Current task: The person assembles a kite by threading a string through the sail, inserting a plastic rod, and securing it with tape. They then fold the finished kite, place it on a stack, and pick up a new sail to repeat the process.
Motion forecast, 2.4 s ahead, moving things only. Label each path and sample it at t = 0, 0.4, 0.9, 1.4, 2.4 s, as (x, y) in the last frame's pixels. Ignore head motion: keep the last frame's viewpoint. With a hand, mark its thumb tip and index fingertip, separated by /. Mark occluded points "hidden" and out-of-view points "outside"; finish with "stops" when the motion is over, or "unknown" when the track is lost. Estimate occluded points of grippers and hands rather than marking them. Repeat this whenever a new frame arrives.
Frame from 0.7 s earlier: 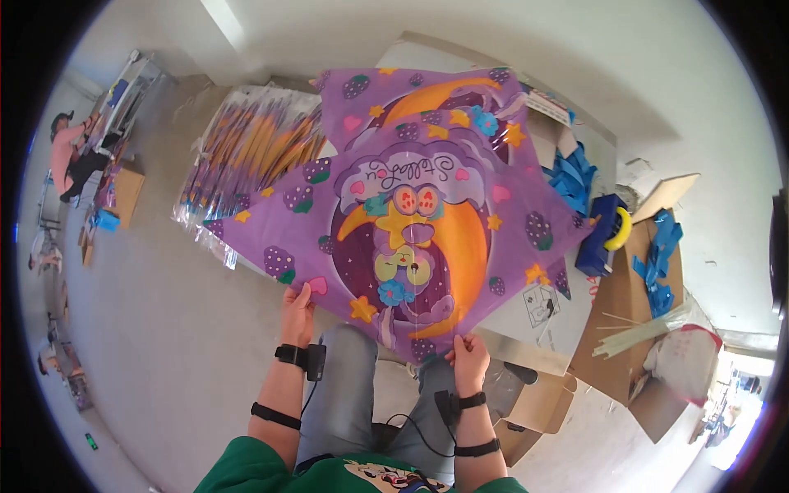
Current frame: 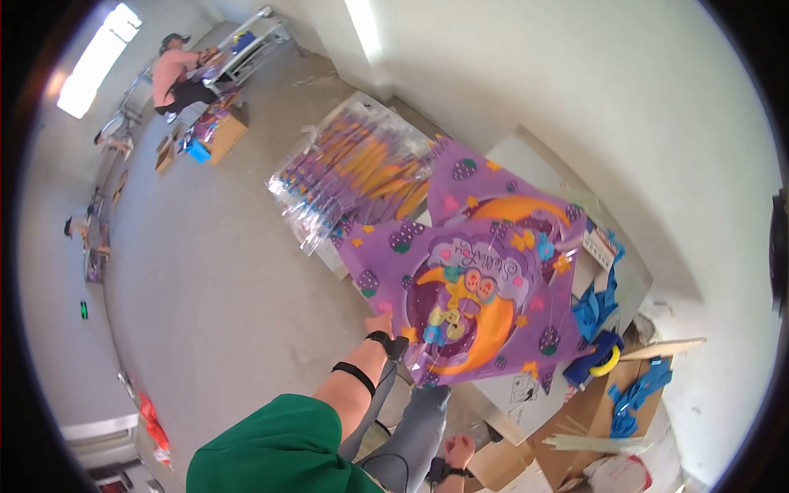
purple cartoon-print kite: (461, 302) (465, 292) (553, 330) (564, 446) (518, 430)
left hand: (391, 308)/(380, 316) (415, 289)/(413, 286) (495, 343)/(483, 334) (480, 486)/(490, 483) (389, 296)/(384, 304)
right hand: (458, 436)/(460, 435) (471, 456)/(473, 457) (567, 447)/(569, 444) outside outside

